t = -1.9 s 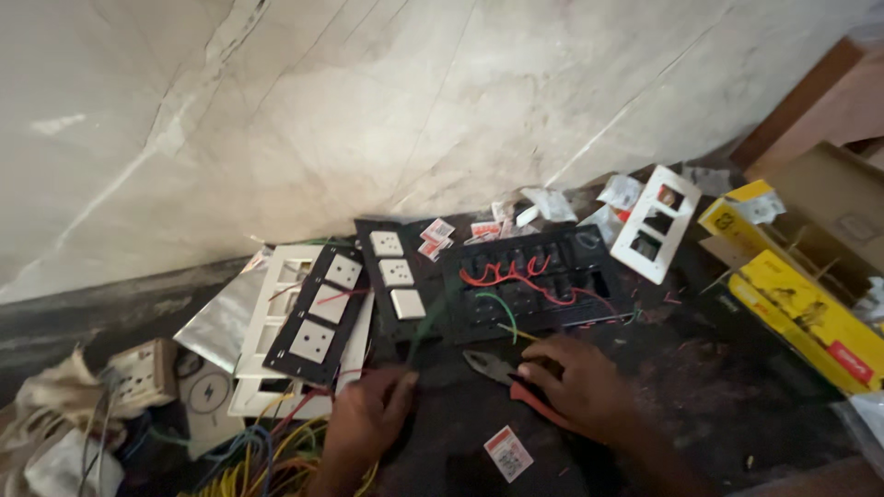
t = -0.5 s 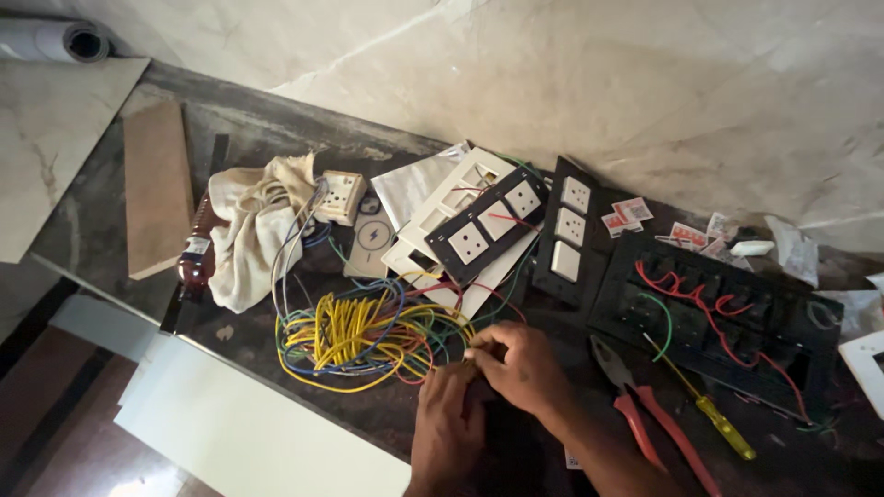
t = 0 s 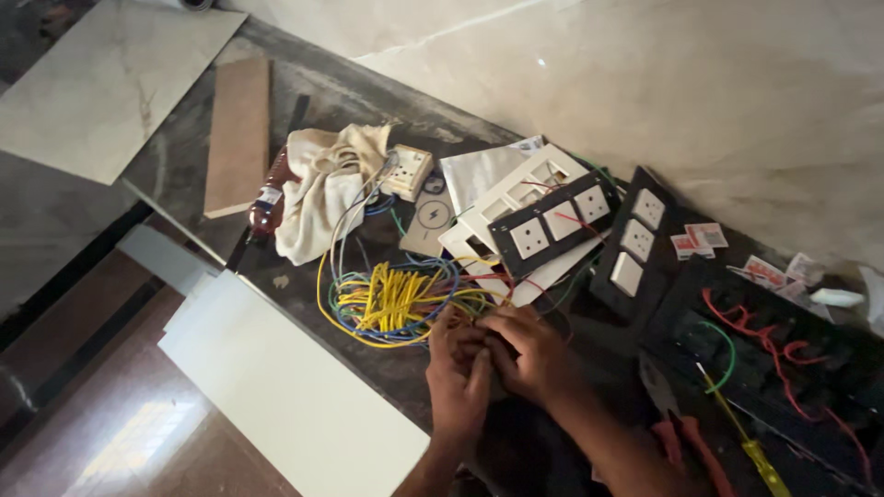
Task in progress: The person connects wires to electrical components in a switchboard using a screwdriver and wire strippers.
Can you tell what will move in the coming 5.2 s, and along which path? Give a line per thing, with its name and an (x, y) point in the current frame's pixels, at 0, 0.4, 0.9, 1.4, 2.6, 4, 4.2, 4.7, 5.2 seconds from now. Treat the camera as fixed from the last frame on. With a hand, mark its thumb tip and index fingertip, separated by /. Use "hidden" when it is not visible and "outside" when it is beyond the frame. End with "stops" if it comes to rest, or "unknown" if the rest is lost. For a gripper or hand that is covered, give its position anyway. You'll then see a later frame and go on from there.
bundle of yellow and coloured wires: (394, 301) (403, 304) (408, 298) (405, 297) (412, 301) (413, 310) (410, 310) (427, 312) (426, 308)
left hand: (483, 356)/(452, 313) (476, 340)/(471, 325) (482, 335)/(479, 325) (480, 335)/(475, 321) (383, 276)/(376, 285) (470, 370)/(469, 356) (474, 368)/(472, 355) (422, 311)/(432, 288) (411, 293)/(395, 262)
right hand: (489, 340)/(483, 319) (492, 340)/(506, 324) (493, 334)/(503, 324) (492, 337)/(500, 322) (483, 331)/(497, 326) (497, 350)/(489, 349) (501, 349)/(492, 349) (503, 358)/(508, 339) (489, 384)/(494, 351)

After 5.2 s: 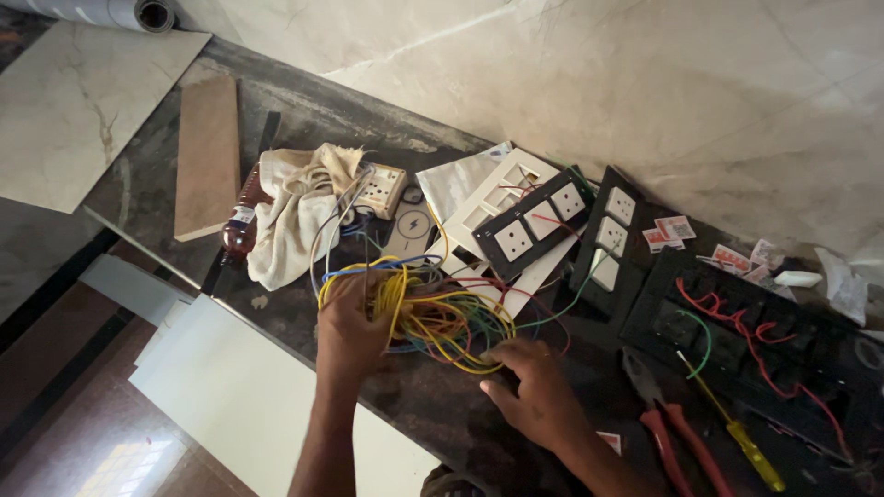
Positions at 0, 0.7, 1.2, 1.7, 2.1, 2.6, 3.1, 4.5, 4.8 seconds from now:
bundle of yellow and coloured wires: (421, 315) (417, 315) (410, 309) (415, 312) (417, 317) (400, 319) stops
left hand: (403, 302)/(385, 271) (375, 290)/(374, 272) (375, 280)/(368, 270) (372, 275)/(355, 264) (371, 277)/(356, 269) (393, 350)/(359, 289) (370, 326)/(354, 278) (376, 326)/(352, 282) (378, 325)/(355, 283)
right hand: (487, 388)/(490, 355) (484, 388)/(484, 363) (481, 398)/(494, 385) (523, 364)/(527, 340) (519, 377)/(518, 363) (433, 373)/(430, 341) (446, 375)/(453, 365) (487, 334)/(487, 358) (470, 350)/(475, 349)

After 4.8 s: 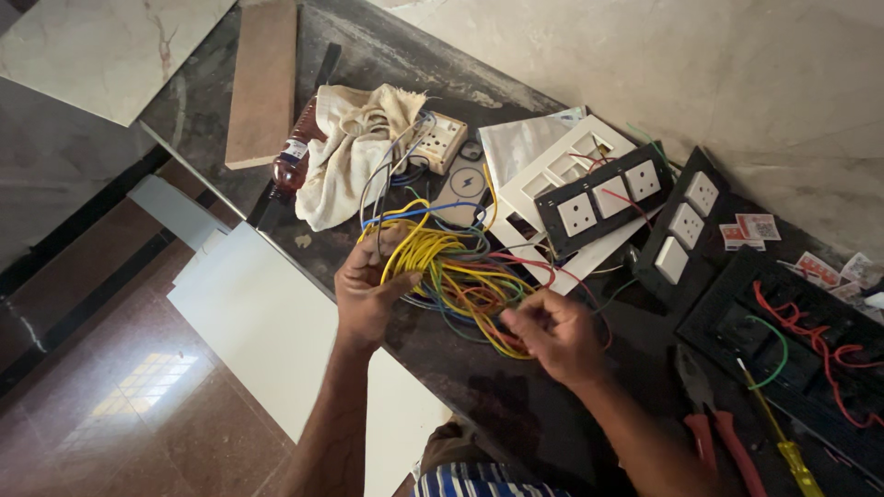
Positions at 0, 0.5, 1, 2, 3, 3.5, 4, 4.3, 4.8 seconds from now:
bundle of yellow and coloured wires: (445, 276) (430, 273) (439, 270) (437, 269) (438, 282) (465, 285) (470, 259) (468, 266) (469, 293)
thin black wire: hidden hidden hidden hidden hidden hidden (645, 351) (638, 368) (655, 363)
left hand: (418, 277)/(400, 231) (458, 323)/(462, 307) (465, 325)/(470, 293) (479, 308)/(469, 278) (485, 311)/(483, 297) (491, 322)/(479, 261) (469, 296)/(444, 247) (468, 294)/(451, 251) (626, 381)/(631, 369)
right hand: (508, 317)/(512, 317) (487, 333)/(500, 301) (487, 324)/(484, 296) (494, 320)/(497, 290) (496, 310)/(503, 285) (543, 322)/(544, 353) (757, 339)/(761, 350) (693, 350)/(679, 351) (690, 373)/(691, 355)

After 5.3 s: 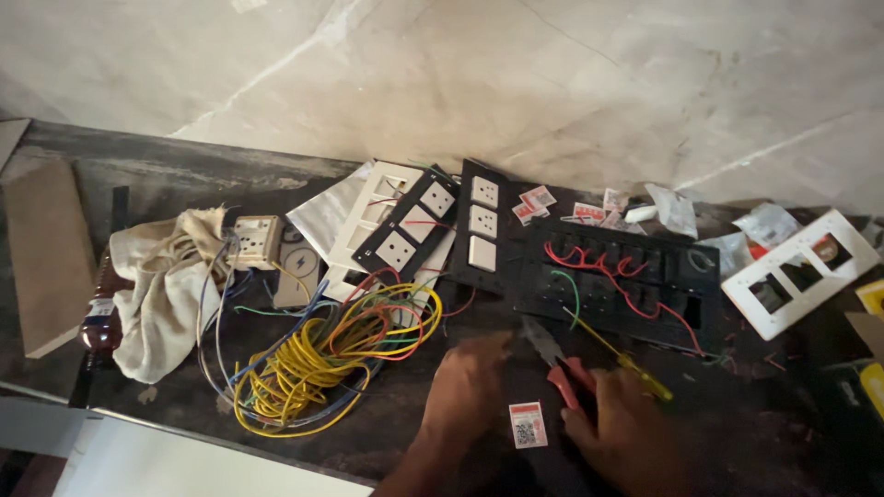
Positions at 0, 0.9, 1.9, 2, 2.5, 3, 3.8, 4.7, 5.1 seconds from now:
red-handled pliers: (564, 370) (508, 383) (496, 385) (497, 387) (501, 398) (543, 406) (610, 373) (602, 381) (616, 379)
thin black wire: (508, 348) (451, 311) (482, 308) (483, 308) (486, 312) (513, 277) (568, 327) stops
left hand: (498, 351)/(506, 330) (467, 279)/(457, 283) (503, 315)/(490, 315) (504, 314)/(491, 314) (503, 317)/(494, 317) (492, 298)/(515, 286) (565, 327)/(537, 342) (570, 328)/(571, 343) (567, 333)/(562, 343)
right hand: (568, 418)/(590, 371) (521, 417)/(510, 366) (508, 417)/(505, 374) (508, 418)/(505, 376) (499, 414)/(515, 392) (543, 432)/(544, 432) (593, 399)/(584, 389) (590, 402)/(586, 387) (607, 404)/(609, 374)

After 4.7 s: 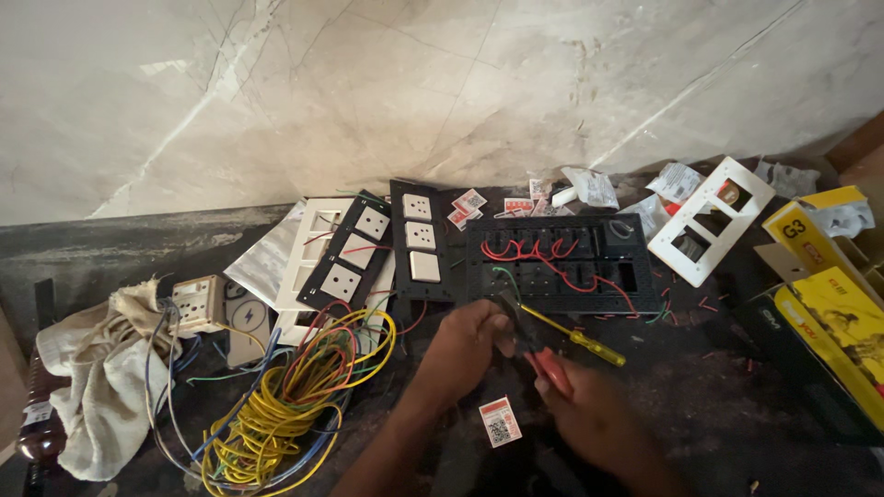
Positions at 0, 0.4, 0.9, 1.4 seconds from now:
left hand: (501, 315)/(506, 330) (500, 321)/(499, 331) (540, 360)/(500, 343) (510, 336)/(487, 343)
right hand: (538, 381)/(536, 366) (550, 379)/(549, 350) (537, 380)/(545, 383) (530, 380)/(541, 390)

